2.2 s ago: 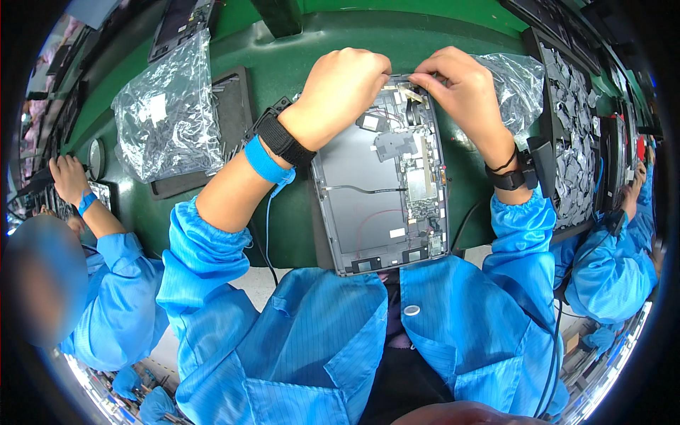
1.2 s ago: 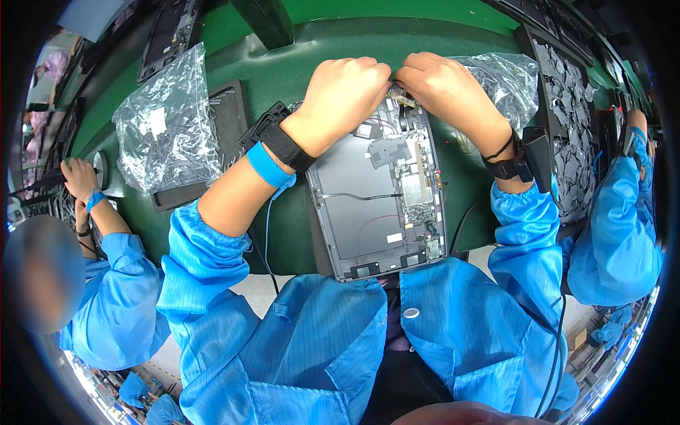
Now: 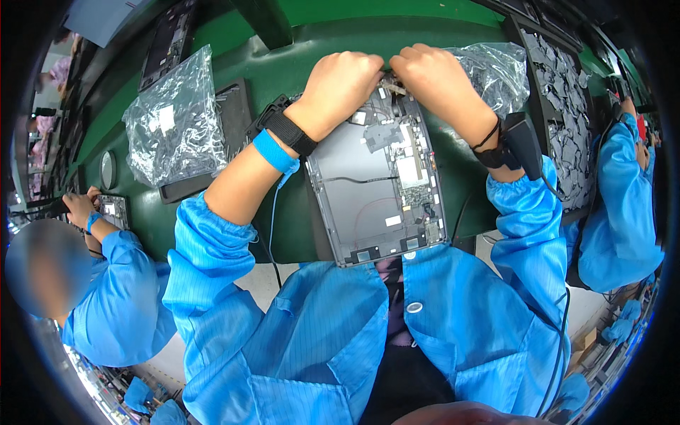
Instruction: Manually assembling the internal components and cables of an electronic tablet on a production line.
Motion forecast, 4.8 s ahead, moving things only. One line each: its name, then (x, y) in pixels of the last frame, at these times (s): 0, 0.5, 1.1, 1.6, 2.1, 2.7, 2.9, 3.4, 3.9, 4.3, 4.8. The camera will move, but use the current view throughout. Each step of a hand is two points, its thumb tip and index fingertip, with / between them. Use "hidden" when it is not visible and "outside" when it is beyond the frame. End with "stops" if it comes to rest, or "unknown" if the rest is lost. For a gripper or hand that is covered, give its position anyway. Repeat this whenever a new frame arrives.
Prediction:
small gray cover plate: (381, 136) (387, 137) (395, 87) (394, 84) (390, 83) (398, 86) (398, 86) (397, 86) (396, 86) (395, 86) (394, 77)
left hand: (377, 77)/(371, 75) (373, 150)/(367, 126) (377, 69)/(375, 67) (374, 78)/(370, 74) (367, 76)/(364, 69) (314, 152)/(299, 119) (366, 105)/(368, 76) (388, 100)/(393, 74) (381, 99)/(396, 76) (330, 104)/(348, 57) (295, 189)/(276, 150)
right hand: (405, 76)/(403, 71) (409, 146)/(405, 124) (424, 113)/(416, 97) (410, 114)/(405, 99) (410, 108)/(401, 102) (431, 120)/(429, 103) (428, 105)/(427, 99) (422, 114)/(424, 109) (428, 115)/(423, 100) (414, 116)/(400, 92) (388, 77)/(397, 59)

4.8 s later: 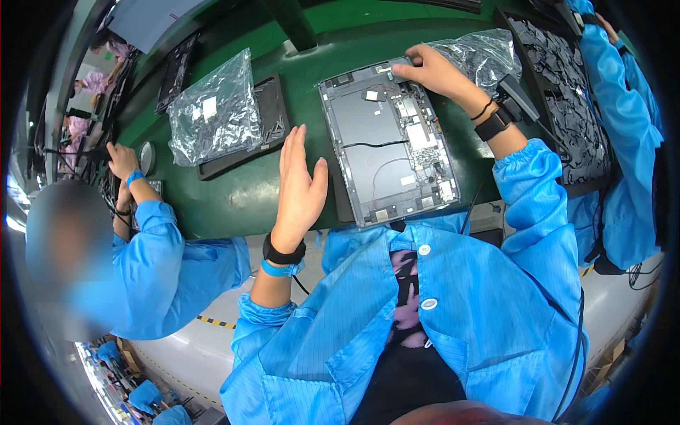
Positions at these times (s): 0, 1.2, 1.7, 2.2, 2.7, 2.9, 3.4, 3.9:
open gray tablet chassis: (387, 140) (386, 122) (374, 90) (385, 42) outside (297, 10) (261, 11) (261, 11)
small gray cover plate: (402, 69) (421, 49) (416, 22) outside hidden hidden hidden hidden
left hand: (320, 161)/(304, 127) (355, 170)/(329, 133) (340, 117)/(339, 108) (351, 97)/(352, 83) (389, 137)/(396, 115) (387, 142)/(394, 121) (386, 137)/(394, 120) (376, 37)/(384, 40)
right hand: (396, 69)/(405, 56) (419, 55)/(410, 53) (418, 35)/(409, 30) (448, 44)/(450, 39) outside (308, 4)/(305, 6) outside outside

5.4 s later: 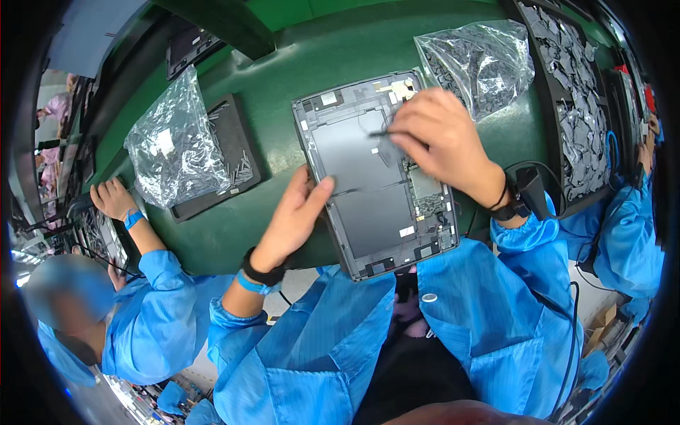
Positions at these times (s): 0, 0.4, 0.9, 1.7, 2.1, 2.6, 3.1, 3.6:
left hand: (327, 179)/(328, 164) (217, 152)/(216, 145) (222, 151)/(220, 142) (226, 158)/(224, 156) (342, 130)/(345, 127) (357, 127)/(364, 124) (346, 120)/(356, 110) (351, 94)/(356, 81)
right hand: (400, 135)/(402, 127) (450, 65)/(450, 60) (445, 59)/(445, 54) (417, 74)/(419, 69) (420, 77)/(413, 66) (418, 75)/(410, 70) (416, 78)/(407, 64) (378, 101)/(377, 88)

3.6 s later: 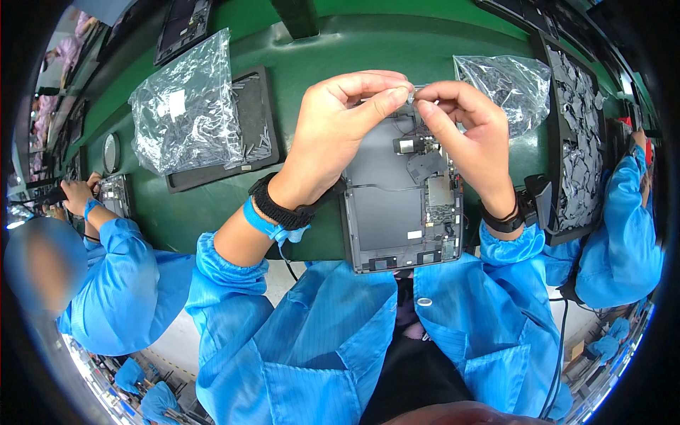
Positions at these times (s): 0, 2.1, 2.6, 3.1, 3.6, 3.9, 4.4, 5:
small gray cover plate: (425, 167) (425, 167) (427, 164) (443, 112) (438, 100) stops
left hand: (402, 96)/(404, 85) (417, 138)/(414, 125) (412, 170)/(409, 152) (433, 83)/(430, 79) (415, 89)/(414, 85) (412, 89)/(409, 85) (408, 95)/(412, 82) (346, 177)/(330, 143)
right hand: (422, 109)/(422, 97) (454, 102)/(455, 87) (442, 167)/(441, 146) (461, 137)/(456, 121) (453, 131)/(446, 115) (450, 131)/(443, 110) (450, 135)/(434, 113) (430, 111)/(441, 82)

